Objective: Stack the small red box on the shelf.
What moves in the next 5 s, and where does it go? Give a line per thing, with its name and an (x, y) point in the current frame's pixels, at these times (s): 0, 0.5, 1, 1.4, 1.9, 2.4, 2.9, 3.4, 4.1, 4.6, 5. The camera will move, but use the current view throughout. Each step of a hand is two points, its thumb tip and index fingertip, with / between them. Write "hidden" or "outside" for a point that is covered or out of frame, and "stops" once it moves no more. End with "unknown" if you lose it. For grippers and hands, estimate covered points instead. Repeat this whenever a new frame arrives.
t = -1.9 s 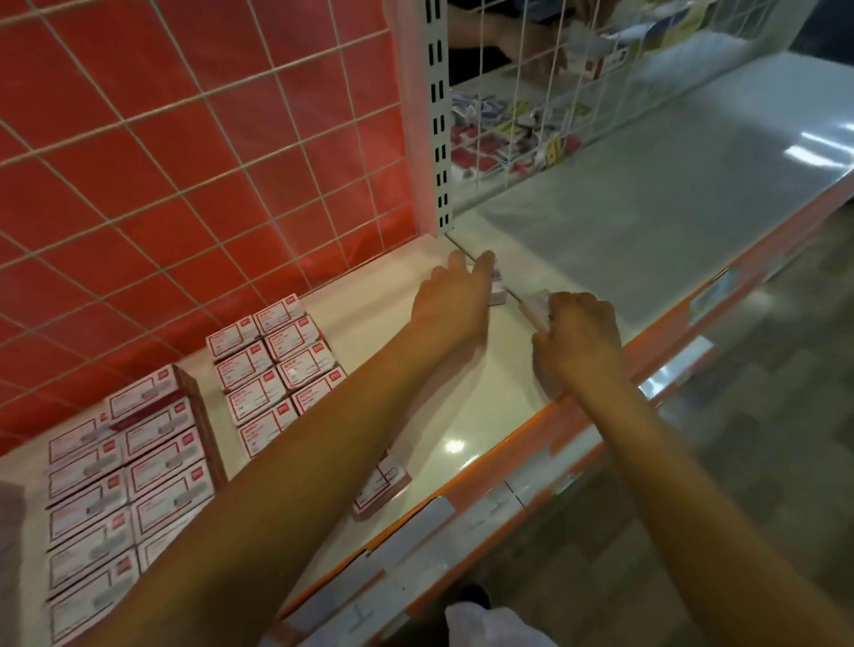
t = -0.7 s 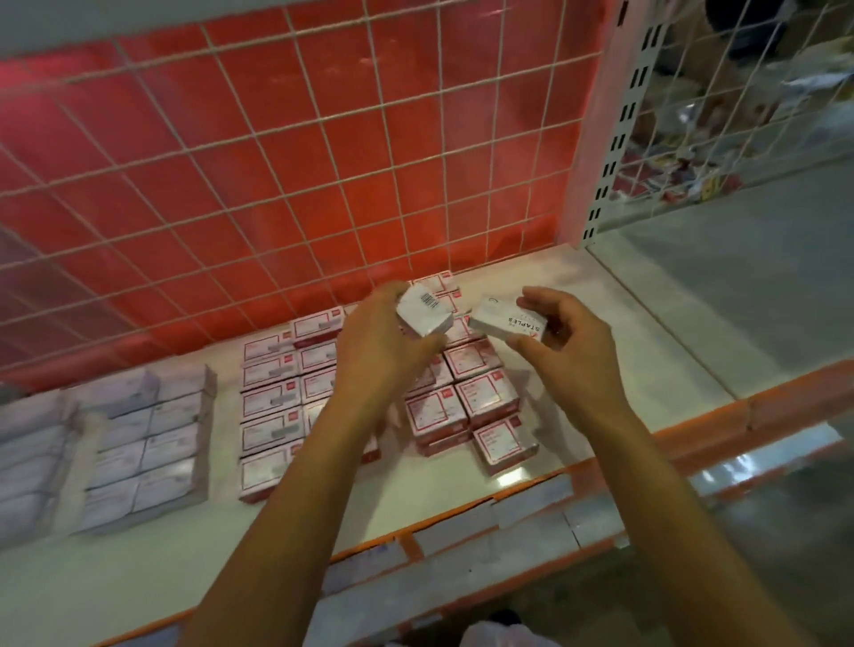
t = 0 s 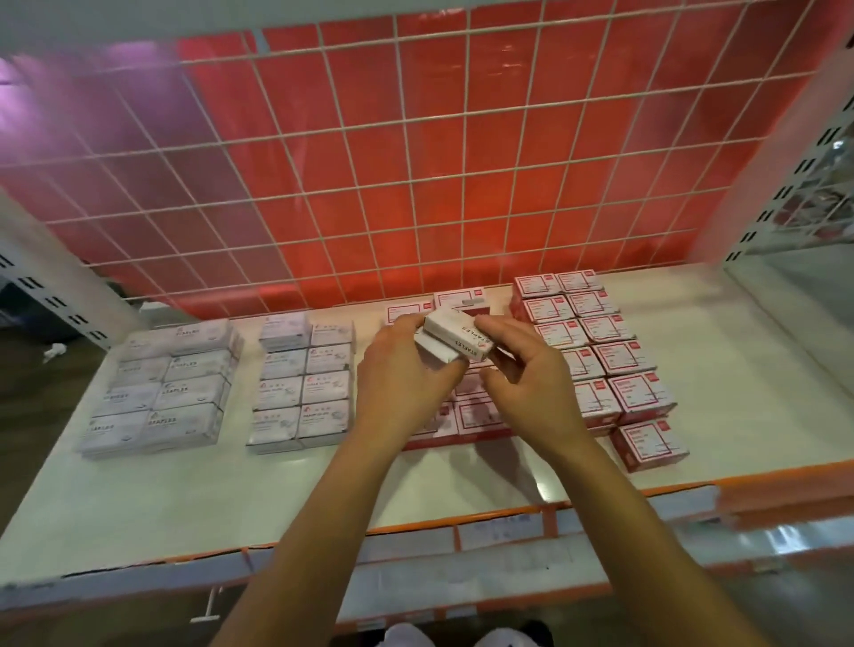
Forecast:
white staples box: (459, 332) (428, 340) (421, 365) (421, 402) (371, 371) (314, 355) (322, 333) (333, 322) (234, 324) (156, 335) (118, 334)
white paper clip box: (434, 345) (402, 343) (386, 362) (372, 378) (355, 400) (309, 386) (293, 369) (252, 384) (206, 397) (149, 415) (127, 412)
left hand: (469, 356)/(437, 316) (433, 360)/(417, 310) (421, 376)/(430, 327) (420, 403)/(435, 358) (363, 415)/(356, 351) (330, 382)/(306, 325) (308, 386)/(275, 327) (271, 403)/(245, 348) (221, 419)/(197, 363) (165, 433)/(143, 376) (141, 428)/(121, 375)
right hand: (482, 370)/(472, 316) (436, 368)/(436, 316) (441, 364)/(413, 306) (432, 404)/(394, 370) (386, 379)/(371, 342) (322, 368)/(314, 330) (334, 347)/(324, 310) (338, 334)/(337, 311) (246, 338)/(251, 317) (176, 347)/(170, 340) (140, 343)/(138, 341)

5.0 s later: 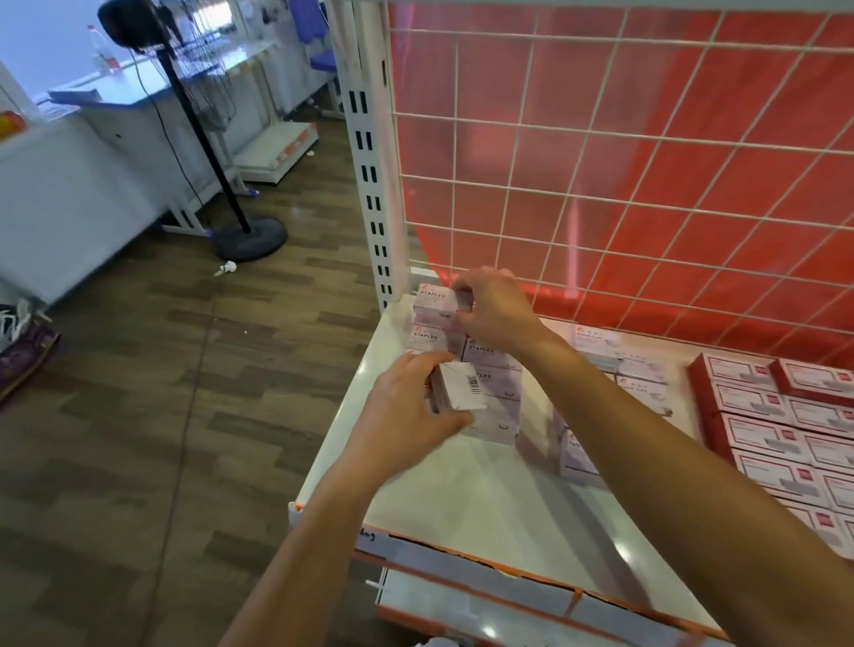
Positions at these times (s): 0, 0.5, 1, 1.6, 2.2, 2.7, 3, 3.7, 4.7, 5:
white paper clip box: (458, 387) (452, 376) (460, 350) (577, 373) (635, 373) (668, 377) (661, 350) (641, 354) stops
left hand: (474, 410)/(454, 346) (468, 401)/(450, 338) (480, 381)/(460, 322) (551, 375)/(558, 345) (618, 383)/(608, 364) (662, 420)/(655, 383) (605, 363)/(607, 314) (593, 364)/(597, 332) (579, 381)/(589, 357) (611, 368)/(571, 362)
right hand: (454, 315)/(459, 313) (452, 326)/(453, 308) (484, 317)/(475, 296) (592, 381)/(584, 367) (671, 395)/(677, 378) (663, 386)/(674, 347) (674, 361)/(657, 332) (652, 377)/(630, 339) (656, 396)/(635, 358) (667, 393)/(644, 383)

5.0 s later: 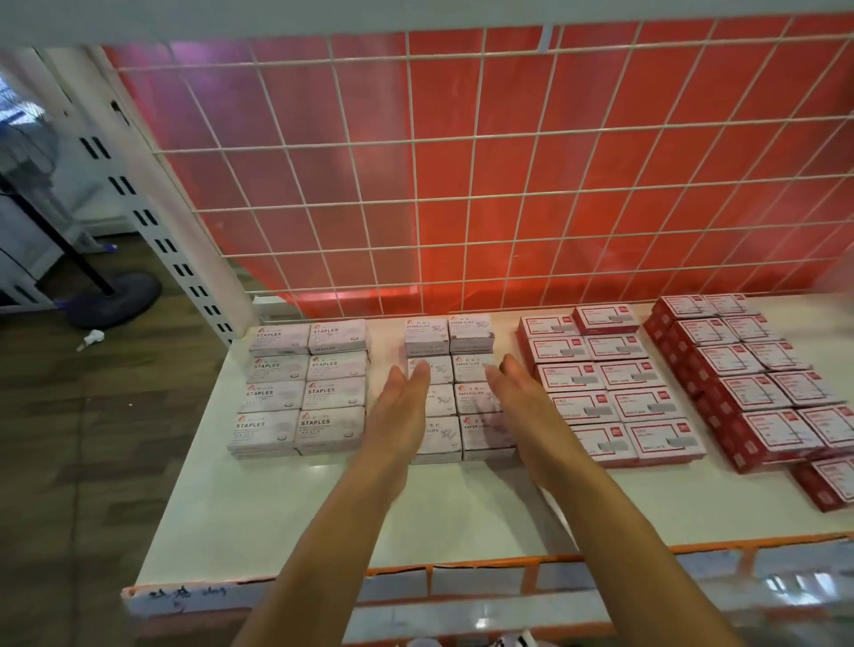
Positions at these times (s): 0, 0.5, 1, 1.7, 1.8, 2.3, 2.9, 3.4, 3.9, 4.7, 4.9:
small red box: (827, 482) (827, 482) (827, 482) (827, 482) (827, 482) (827, 482) (827, 482) (827, 482) (841, 479) outside outside
left hand: (428, 354)/(416, 354) (424, 363)/(417, 336) (212, 327)/(251, 327) (249, 334)/(291, 339) (245, 326)/(286, 340) (400, 346)/(387, 299) (722, 418)/(699, 369) (779, 477)/(762, 411) (768, 476)/(755, 415) outside outside
right hand: (485, 362)/(472, 357) (472, 347)/(475, 327) (334, 321)/(362, 316) (339, 330)/(363, 313) (337, 332)/(358, 318) (411, 345)/(411, 314) (763, 380)/(725, 352) (838, 456)/outside (827, 466)/outside outside (847, 369)/(852, 344)

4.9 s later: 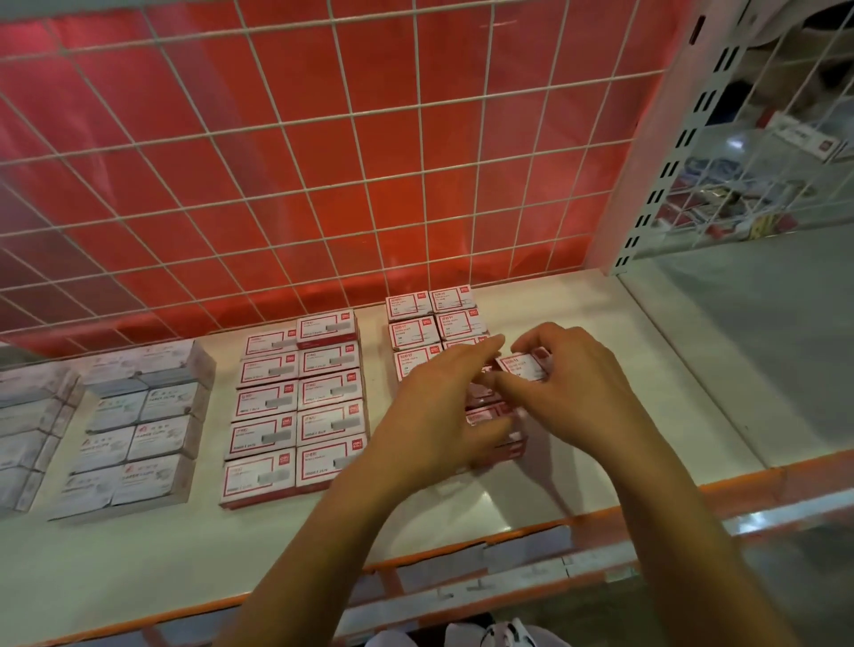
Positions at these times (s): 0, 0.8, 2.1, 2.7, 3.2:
small red box: (520, 368) (458, 287) stops
left hand: (519, 409)/(507, 324) (423, 295)/(414, 266) (407, 315)/(435, 330) (439, 392)/(434, 379) (445, 454)/(389, 386)
right hand: (482, 367)/(509, 336) (468, 295)/(453, 268) (493, 331)/(452, 338) (492, 386)/(467, 364) (485, 441)/(485, 382)

